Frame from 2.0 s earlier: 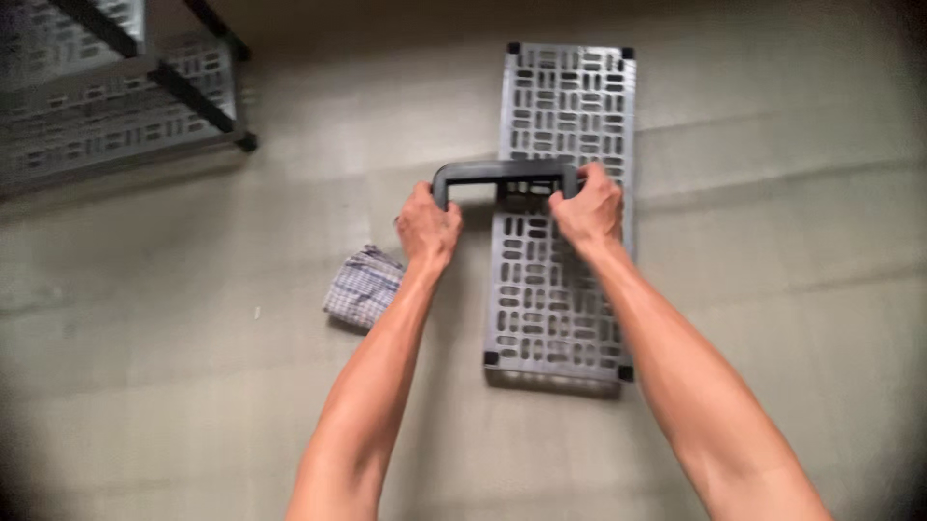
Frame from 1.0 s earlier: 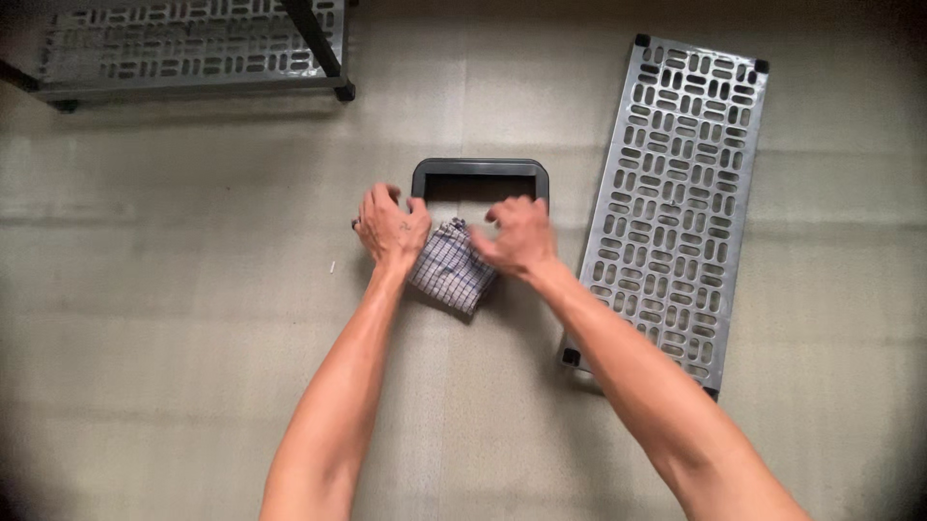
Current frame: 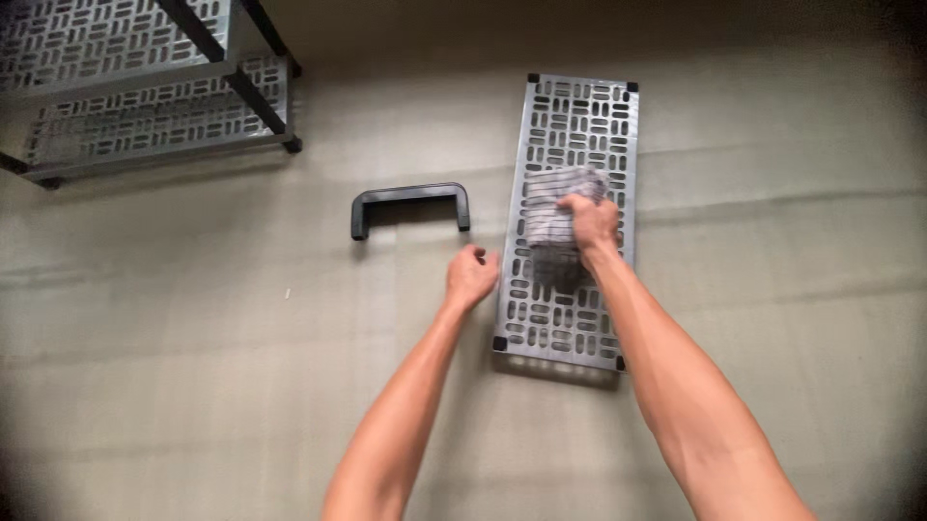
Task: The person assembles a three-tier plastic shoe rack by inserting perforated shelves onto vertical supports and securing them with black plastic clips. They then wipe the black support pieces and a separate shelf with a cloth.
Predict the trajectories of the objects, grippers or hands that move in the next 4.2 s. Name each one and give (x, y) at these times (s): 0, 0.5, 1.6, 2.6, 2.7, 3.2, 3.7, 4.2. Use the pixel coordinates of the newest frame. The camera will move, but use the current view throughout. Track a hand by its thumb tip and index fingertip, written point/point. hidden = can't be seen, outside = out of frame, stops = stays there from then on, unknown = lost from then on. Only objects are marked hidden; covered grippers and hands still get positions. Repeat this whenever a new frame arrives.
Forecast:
checkered cloth: (559, 207) (590, 197) (364, 330) (326, 452) (346, 420) (368, 333) (366, 401) (353, 449)
gray perforated shelf: (569, 220) (558, 197) (272, 453) outside outside outside stops
left hand: (496, 251)/(482, 252) (503, 248)/(500, 243) (303, 441)/(312, 427) (303, 430)/(314, 432) (311, 424)/(322, 430) (317, 416)/(276, 394) (300, 413)/(273, 386) (299, 398)/(270, 376)
right hand: (564, 205)/(575, 204) (594, 191)/(629, 203) (368, 324)/(368, 299) (369, 463)/(313, 410) (392, 427)/(338, 365) (390, 341)/(374, 293) (383, 407)/(347, 385) (382, 469)/(319, 436)

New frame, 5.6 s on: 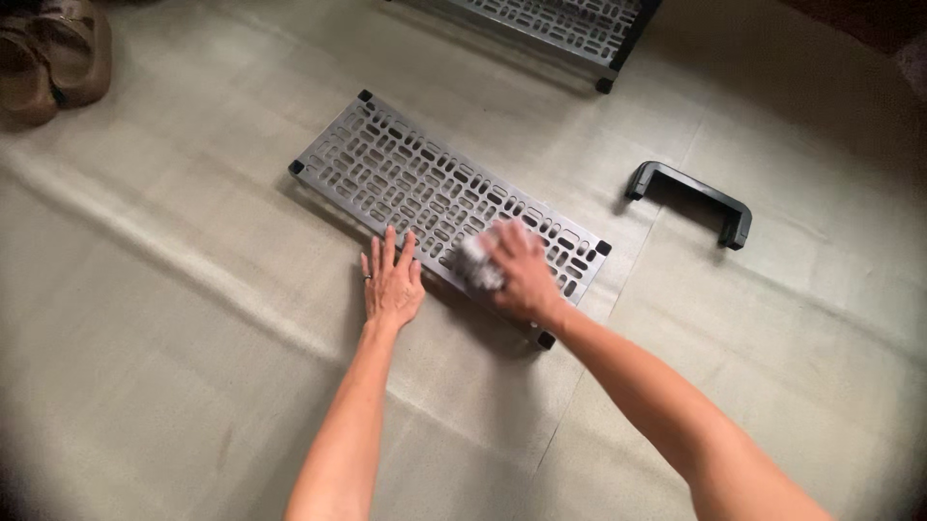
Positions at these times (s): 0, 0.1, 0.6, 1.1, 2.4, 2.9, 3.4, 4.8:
checkered cloth: (484, 260) (479, 291) (550, 220) (491, 299) (497, 231) (512, 264) (450, 241) (481, 205)
left hand: (420, 260)/(409, 228) (420, 259)/(412, 231) (426, 266)/(401, 230) (414, 264)/(403, 239) (387, 280)/(398, 243) (397, 254)/(364, 219) (379, 246)/(367, 215) (372, 247)/(335, 215)
right hand: (502, 298)/(485, 239) (473, 327)/(462, 266) (538, 247)/(550, 197) (512, 338)/(469, 289) (490, 258)/(493, 210) (530, 305)/(500, 250) (458, 280)/(440, 225) (499, 231)/(476, 182)

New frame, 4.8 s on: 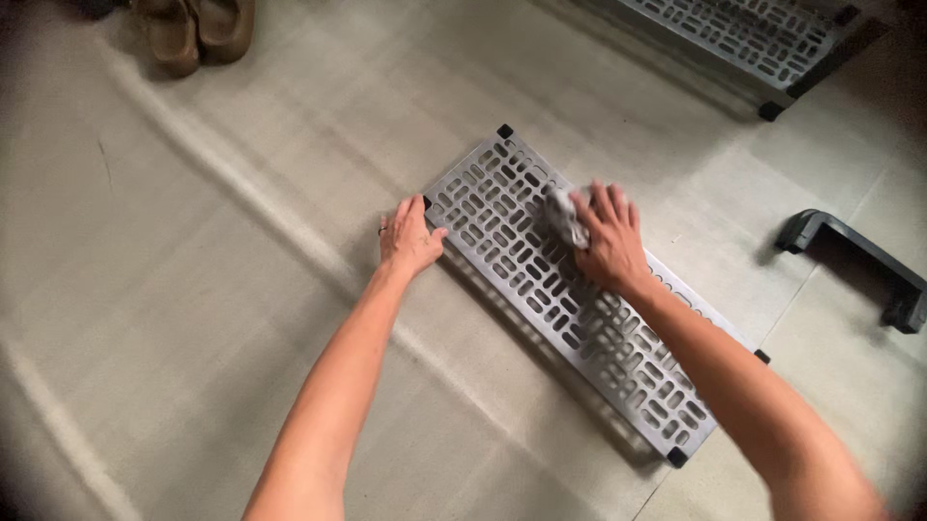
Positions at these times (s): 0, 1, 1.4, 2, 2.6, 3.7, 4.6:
checkered cloth: (569, 216) (547, 183) (457, 248) (501, 148) (523, 200) (557, 216) (597, 285)
left hand: (444, 231)/(416, 189) (429, 229)/(417, 204) (405, 230)/(421, 202) (410, 213)/(416, 202) (395, 201)/(406, 201) (481, 269)/(474, 234) (534, 311)/(524, 268)
right hand: (580, 246)/(571, 190) (541, 213)/(550, 163) (479, 283)/(441, 229) (488, 177)/(496, 126) (520, 234)/(523, 178) (548, 255)/(559, 199) (587, 320)/(600, 261)

